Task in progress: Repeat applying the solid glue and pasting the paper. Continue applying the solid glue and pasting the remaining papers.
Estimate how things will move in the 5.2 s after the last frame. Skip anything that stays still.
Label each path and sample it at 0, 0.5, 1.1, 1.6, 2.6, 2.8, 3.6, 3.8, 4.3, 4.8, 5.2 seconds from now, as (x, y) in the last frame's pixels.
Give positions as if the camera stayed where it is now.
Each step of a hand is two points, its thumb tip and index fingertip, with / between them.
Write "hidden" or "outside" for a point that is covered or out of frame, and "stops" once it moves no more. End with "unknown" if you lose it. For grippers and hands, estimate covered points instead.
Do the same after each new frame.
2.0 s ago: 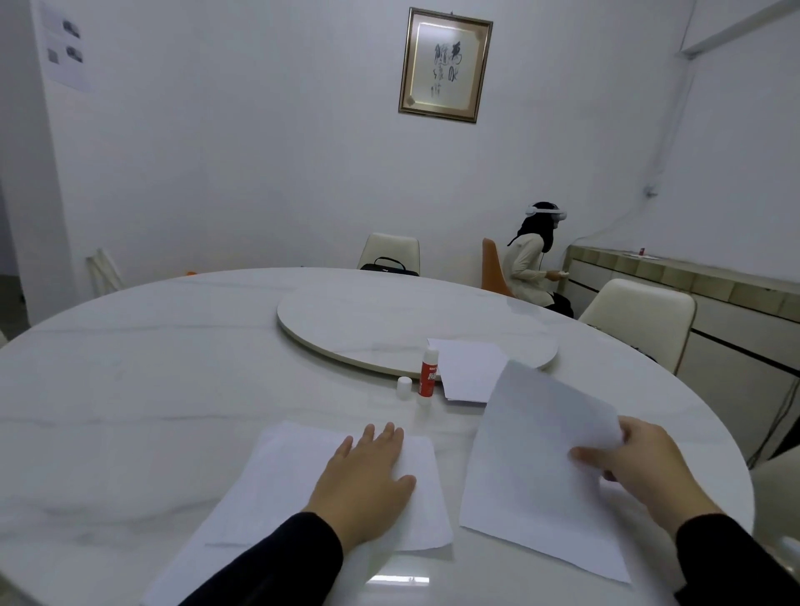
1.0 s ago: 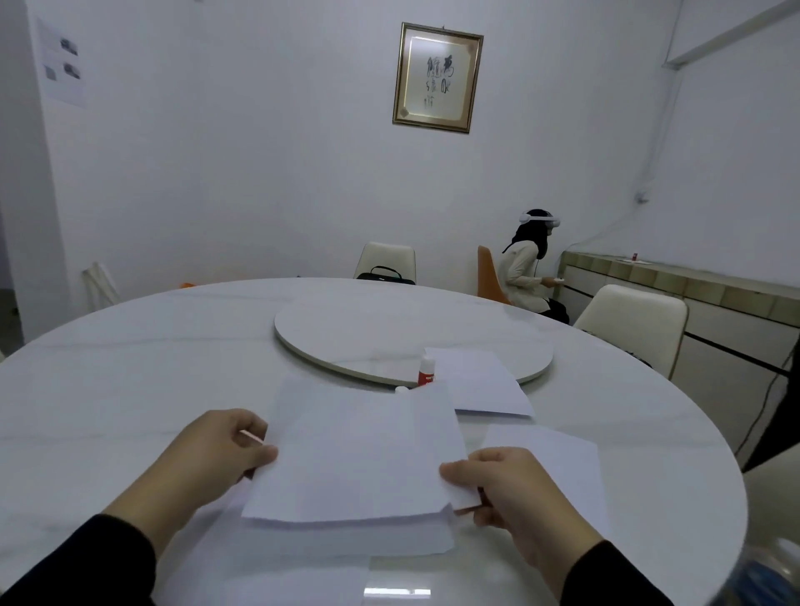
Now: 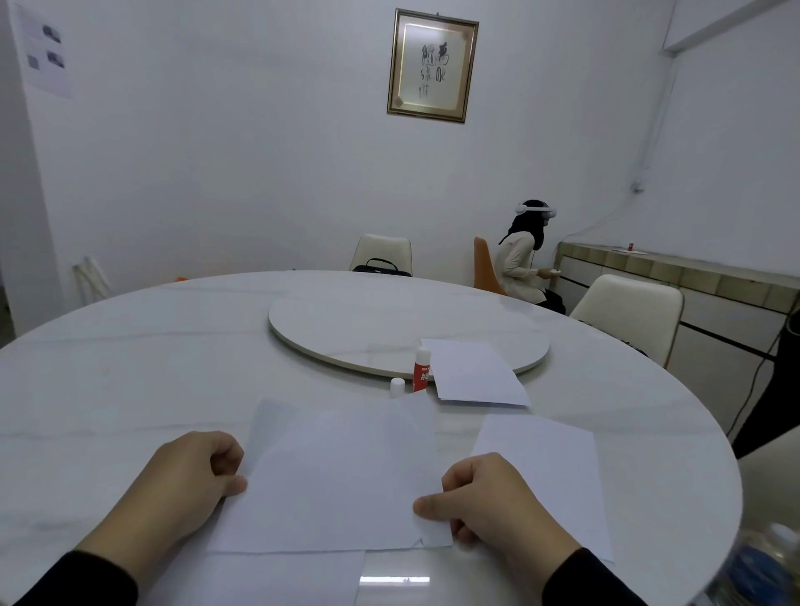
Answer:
white paper sheet: (338, 477) (336, 480) (333, 484) (338, 490) (343, 493) (342, 493) (396, 400) (520, 279) (475, 360) (465, 362) hidden
white paper sheet: (260, 578) (260, 578) (260, 578) (260, 578) (260, 578) (260, 578) (260, 578) (321, 455) (316, 428) (306, 444) (309, 440)
left hand: (243, 483)/(233, 483) (240, 490)/(230, 489) (248, 490)/(266, 428) (246, 483)/(273, 475) (316, 462)/(313, 419) (308, 461)/(304, 418) (301, 438)/(298, 413) (346, 485)/(326, 443) (343, 484)/(326, 438) (342, 472)/(329, 425) (349, 476)/(334, 429)
right hand: (414, 508)/(457, 510) (415, 513)/(454, 509) (412, 518)/(430, 464) (411, 516)/(415, 498) (368, 467)/(385, 428) (373, 468)/(397, 428) (468, 357)/(464, 365) (570, 321)/(563, 310) (488, 382)/(491, 379) (473, 354)/(513, 363) (399, 375)/(420, 379)

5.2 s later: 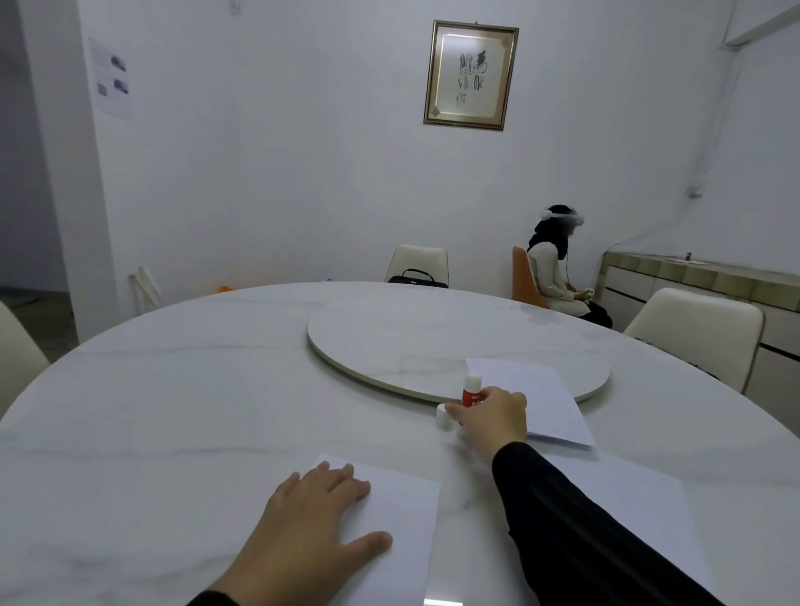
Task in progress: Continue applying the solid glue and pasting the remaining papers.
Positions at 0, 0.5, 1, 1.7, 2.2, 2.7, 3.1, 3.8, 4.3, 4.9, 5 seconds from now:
white paper sheet: (372, 525) (363, 534) (340, 520) (339, 522) (336, 526) (383, 530) (395, 533) (395, 530) (366, 510) (369, 520) (369, 520)
red and white glue stick: (471, 395) (483, 389) (448, 427) (444, 444) (464, 520) (524, 441) (447, 419) (475, 515) (551, 466) (468, 431) (457, 432)
left hand: (399, 528)/(379, 466) (384, 470)/(398, 448) (394, 476)/(414, 444) (395, 477)/(412, 444) (415, 486)/(412, 447) (391, 463)/(386, 428) (408, 479)/(402, 440) (403, 480)/(400, 439) (401, 475)/(413, 458) (436, 502)/(429, 451) (434, 503)/(425, 449)
right hand: (447, 403)/(470, 407) (469, 391)/(488, 367) (436, 418)/(438, 421) (426, 449)/(423, 444) (456, 490)/(454, 493) (527, 419)/(521, 420) (441, 411)/(441, 407) (460, 505)/(464, 505) (580, 450)/(537, 438) (460, 428)/(458, 425) (449, 432)/(446, 424)

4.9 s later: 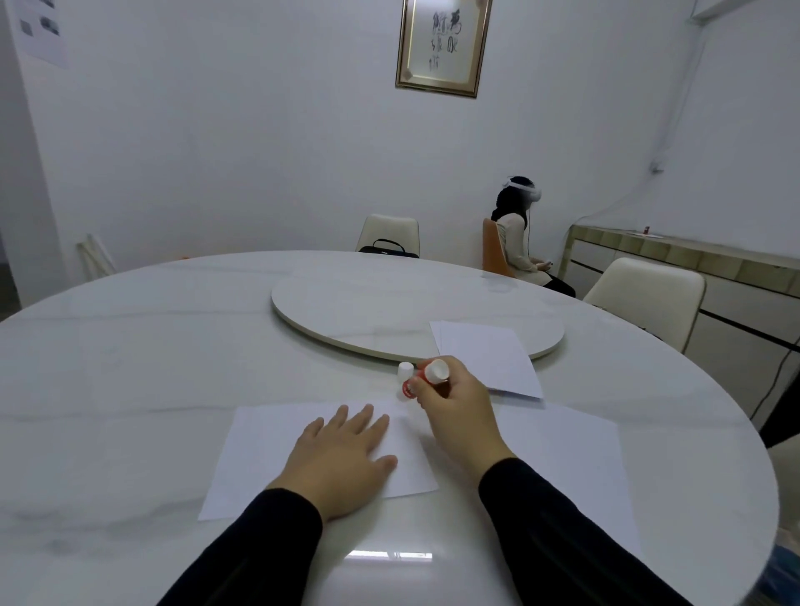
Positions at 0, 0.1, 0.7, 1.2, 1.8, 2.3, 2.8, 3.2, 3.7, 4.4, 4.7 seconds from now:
white paper sheet: (319, 455) (319, 455) (316, 454) (338, 472) (341, 478) (338, 478) (344, 479) (346, 474) (340, 453) (373, 510) (373, 510)
white paper sheet: (566, 460) (566, 460) (566, 460) (566, 460) (566, 460) (566, 460) (566, 460) (566, 460) (566, 460) (559, 369) (399, 414)
red and white glue stick: (422, 380) (412, 382) (436, 454) (454, 408) (371, 380) (438, 467) (477, 327) (428, 365) stops
left hand: (392, 447)/(389, 403) (391, 448)/(385, 402) (390, 449)/(386, 404) (364, 460)/(363, 417) (358, 424)/(349, 388) (358, 424)/(348, 389) (348, 423)/(332, 407) (339, 418)/(320, 427) (361, 421)/(367, 406) (401, 362)/(400, 367) (341, 399)/(332, 385)
right hand: (416, 378)/(415, 376) (406, 383)/(403, 376) (429, 434)/(432, 439) (450, 390)/(452, 401) (364, 386)/(360, 380) (428, 463)/(430, 466) (483, 328)/(482, 328) (417, 377)/(430, 364) (479, 435)/(498, 397) (548, 334)/(534, 324) (449, 345)/(430, 359)

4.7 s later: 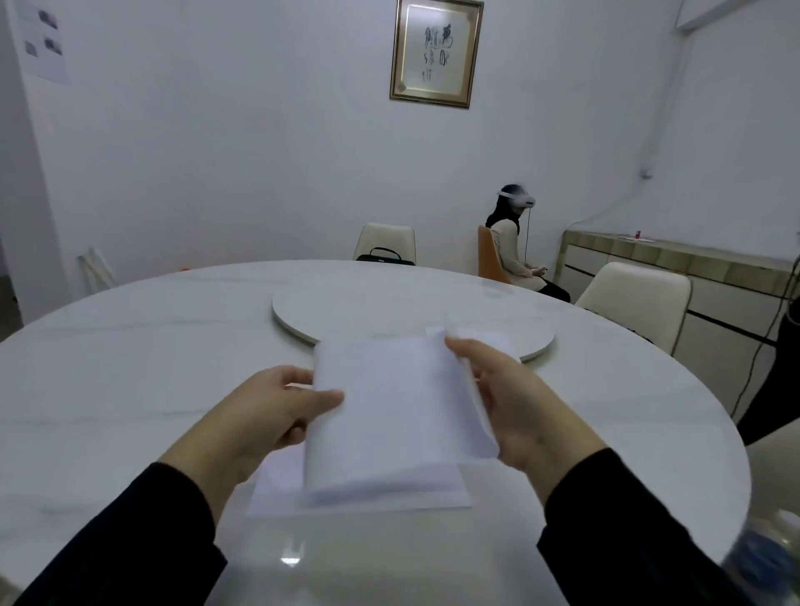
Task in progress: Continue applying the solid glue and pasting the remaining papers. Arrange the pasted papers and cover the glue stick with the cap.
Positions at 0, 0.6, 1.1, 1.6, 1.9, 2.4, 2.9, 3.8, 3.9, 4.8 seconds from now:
white paper sheet: (394, 410) (367, 442) (362, 450) (364, 452) (365, 459) (370, 459) (382, 459) (399, 458) stops
stack of white papers: (494, 342) (494, 342) (494, 342) (494, 342) (494, 342) (494, 342) (494, 342) (476, 345) (482, 347) (390, 398)
left hand: (341, 399)/(332, 386) (282, 434)/(280, 432) (277, 439)/(273, 440) (279, 451)/(275, 448) (278, 450)/(273, 441) (342, 422)/(330, 399) (346, 439)/(332, 397) (365, 439)/(351, 395) (368, 438)/(353, 394) (306, 377)/(326, 386)
right hand: (438, 346)/(422, 360) (420, 437)/(432, 433) (416, 448)/(440, 446) (414, 451)/(448, 445) (415, 451)/(442, 440) (387, 424)/(397, 383) (412, 450)/(425, 411) (495, 371)/(496, 376) (507, 373)/(507, 378) (457, 400)/(450, 400)

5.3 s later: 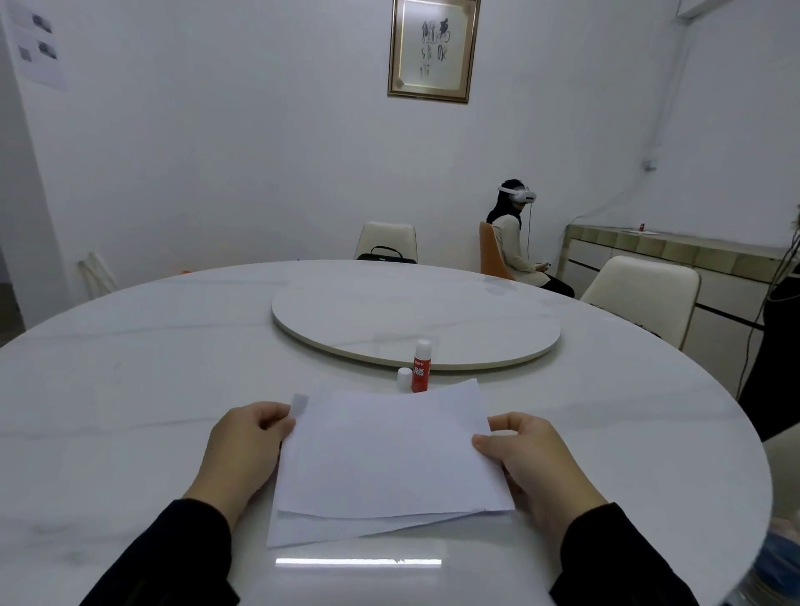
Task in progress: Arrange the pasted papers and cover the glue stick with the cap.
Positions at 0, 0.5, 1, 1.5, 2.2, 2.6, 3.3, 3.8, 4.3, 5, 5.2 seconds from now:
stack of white papers: (388, 456) (395, 454) (402, 460) (393, 439) (393, 457) (391, 460) (403, 460) (401, 455) stops
left hand: (292, 419)/(303, 419) (296, 431)/(298, 402) (302, 437)/(307, 408) (311, 437)/(310, 423) (302, 436)/(309, 421) (314, 427)/(310, 428) (352, 516)/(378, 436) (336, 506)/(353, 430) (334, 507)/(345, 445) (339, 501)/(370, 444) (337, 503)/(368, 449)
right hand: (475, 441)/(474, 430) (485, 449)/(479, 437) (492, 450)/(487, 443) (476, 423)/(480, 425) (468, 420)/(471, 420) (455, 440)/(464, 427) (461, 448)/(466, 424) (490, 526)/(457, 431) (486, 515)/(458, 439) (454, 523)/(429, 460) (453, 516)/(431, 470)

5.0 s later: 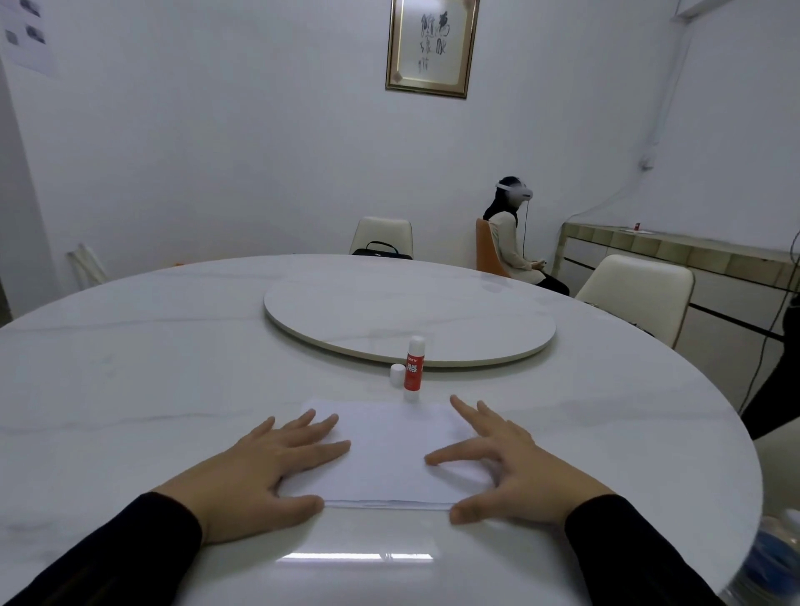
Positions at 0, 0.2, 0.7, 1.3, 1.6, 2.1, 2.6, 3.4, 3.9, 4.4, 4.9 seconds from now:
red and white glue stick: (414, 366) (414, 366) (414, 366) (414, 366) (414, 367) (411, 357) (384, 362) (377, 363) stops
left hand: (328, 499)/(360, 441) (325, 500)/(359, 446) (322, 500)/(358, 447) (330, 491)/(358, 445) (332, 493)/(360, 442) (356, 356)/(363, 346) (379, 349)/(400, 355) (369, 352)/(398, 358) (368, 350)/(397, 357) (367, 350)/(396, 355) (364, 345)/(395, 353)
right hand: (444, 522)/(420, 457) (443, 514)/(421, 468) (442, 511)/(425, 476) (440, 422)/(438, 394) (398, 369)/(431, 355) (405, 360)/(389, 352) (385, 400)/(378, 393) (370, 407)/(375, 392) (376, 389)/(364, 399) (368, 402)/(373, 398) (357, 420)/(393, 403)

